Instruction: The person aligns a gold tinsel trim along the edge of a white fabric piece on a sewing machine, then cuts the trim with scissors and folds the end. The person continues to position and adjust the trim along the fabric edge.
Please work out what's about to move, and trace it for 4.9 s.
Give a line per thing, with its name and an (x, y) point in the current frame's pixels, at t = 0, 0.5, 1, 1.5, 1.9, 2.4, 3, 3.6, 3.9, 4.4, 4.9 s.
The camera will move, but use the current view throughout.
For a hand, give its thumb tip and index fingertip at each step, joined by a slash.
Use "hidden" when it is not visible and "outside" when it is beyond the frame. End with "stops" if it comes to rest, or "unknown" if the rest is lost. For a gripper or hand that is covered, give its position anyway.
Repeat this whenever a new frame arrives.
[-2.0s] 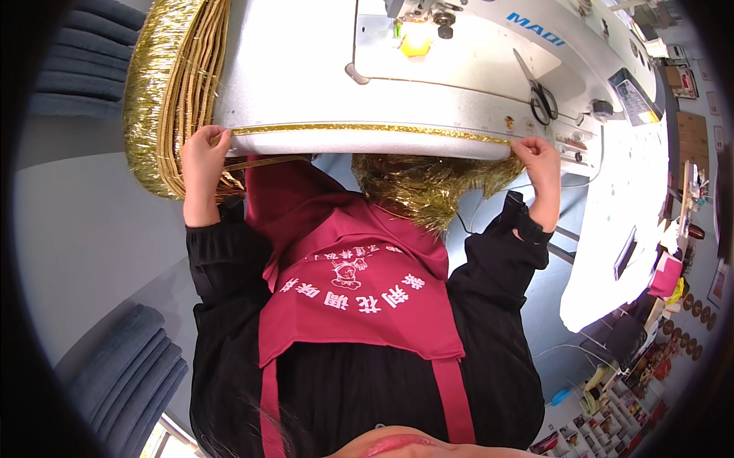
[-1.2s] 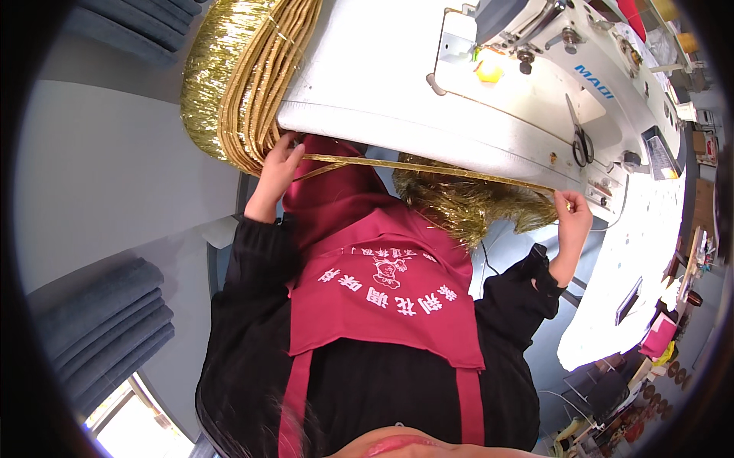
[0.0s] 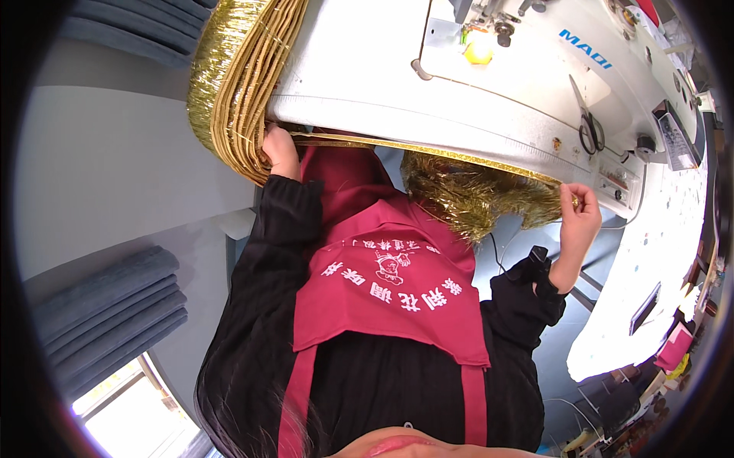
gold tinsel fringe trim: (430, 150) (425, 154) (456, 175) (435, 156) (428, 139) (429, 129) stops
left hand: (269, 126)/(270, 123) (269, 119)/(274, 117) (315, 149)/(318, 161) (290, 139)/(287, 144) (290, 116)/(289, 119) (293, 101)/(288, 102) stops
right hand: (564, 186)/(567, 189) (559, 184)/(562, 187) (588, 196)/(593, 198) (579, 187)/(582, 188) (572, 183)/(577, 183) (565, 181)/(569, 182) (563, 180)/(568, 181) (563, 178)/(568, 180) (564, 176)/(568, 177) stops

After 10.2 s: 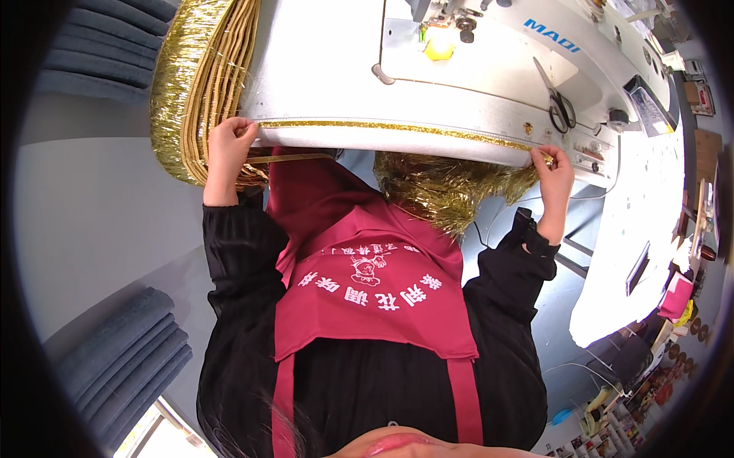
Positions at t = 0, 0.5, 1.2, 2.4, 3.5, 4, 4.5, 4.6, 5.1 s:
right hand: (534, 150)/(540, 149) (534, 150)/(540, 150) (533, 150)/(539, 150) (532, 149)/(540, 153) (532, 156)/(553, 157) (533, 157)/(553, 158) (529, 159)/(550, 159) (530, 158)/(551, 158) (531, 151)/(550, 152)

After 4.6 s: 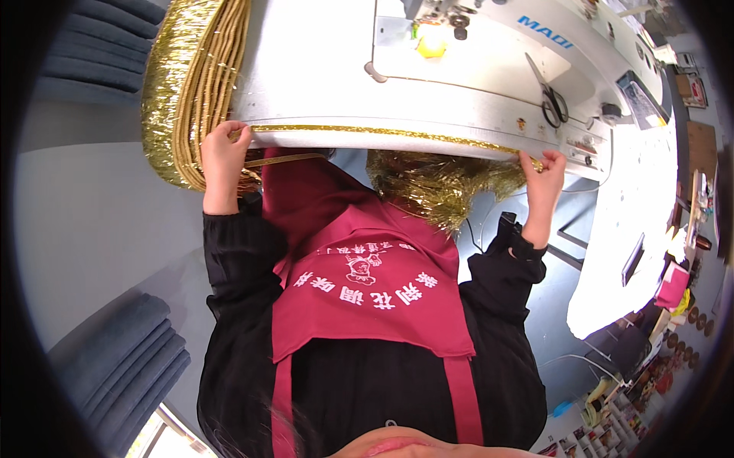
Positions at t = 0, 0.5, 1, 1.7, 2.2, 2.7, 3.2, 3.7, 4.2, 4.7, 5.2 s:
gold tinsel fringe trim: (387, 132) (390, 127) (390, 126) (384, 125) (385, 144) (397, 132) (406, 134) (402, 125) stops
left hand: (246, 127)/(240, 126) (246, 126)/(240, 125) (246, 126)/(240, 126) (235, 143)/(232, 142) (240, 141)/(235, 137) (251, 124)/(246, 122) (248, 122)/(243, 121) unknown
right hand: (523, 152)/(544, 153) (524, 146)/(542, 146) (525, 144)/(535, 144) (525, 151)/(526, 153) (540, 161)/(545, 162) (554, 167)/(558, 166) (549, 166)/(563, 182) (548, 154)/(552, 152) stops

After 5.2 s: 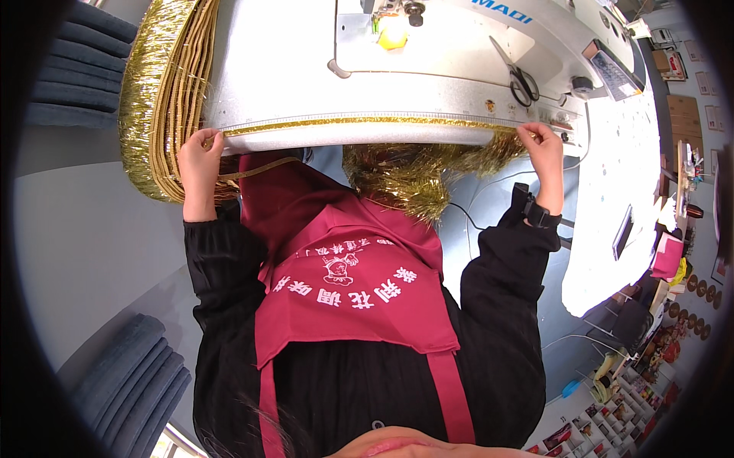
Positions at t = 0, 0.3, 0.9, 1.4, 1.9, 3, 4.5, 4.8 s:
gold tinsel fringe trim: (372, 120) (371, 119) (366, 120) (365, 122) (369, 121) (369, 119) (349, 191) (334, 188)
left hand: (220, 133)/(214, 133) (222, 133)/(216, 133) (224, 133)/(220, 132) (223, 135)/(218, 136) (221, 132)/(215, 132) (220, 133)/(214, 134) (339, 196)/(340, 187) (309, 189)/(307, 188)
right hand: (520, 131)/(523, 129) (518, 129)/(523, 127) (519, 127)/(524, 126) (519, 129)/(524, 128) (518, 130)/(522, 128) (517, 128)/(521, 127) (349, 192)/(353, 185) (344, 195)/(348, 183)

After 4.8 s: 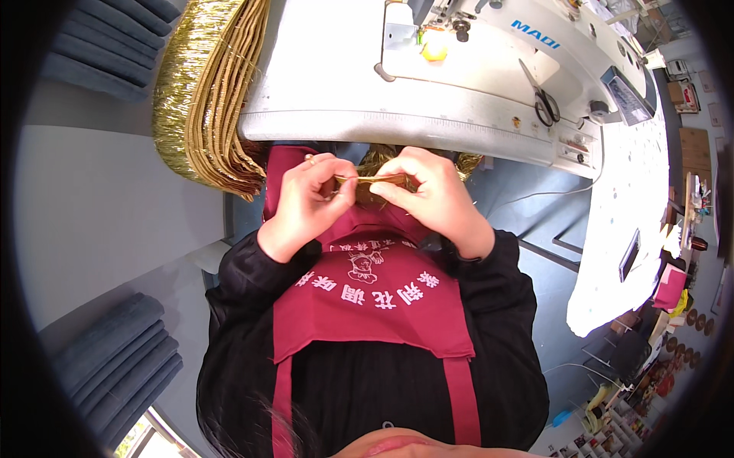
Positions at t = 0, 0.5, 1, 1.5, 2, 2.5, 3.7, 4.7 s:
gold tinsel fringe trim: (373, 180) (388, 167) (394, 148) (404, 144) (406, 144) (403, 145) (392, 182) (401, 148)
left hand: (348, 178)/(347, 177) (237, 143)/(237, 143) (260, 118)/(255, 121) (255, 120)/(250, 120) (254, 120)/(248, 121) (253, 121)/(247, 122) (380, 181)/(379, 178) (259, 118)/(253, 118)
right hand: (383, 187)/(387, 177) (520, 182)/(526, 182) (528, 156)/(531, 156) (536, 148)/(538, 147) (539, 151)/(540, 148) (538, 149)/(538, 147) (397, 183)/(398, 179) (537, 161)/(538, 160)

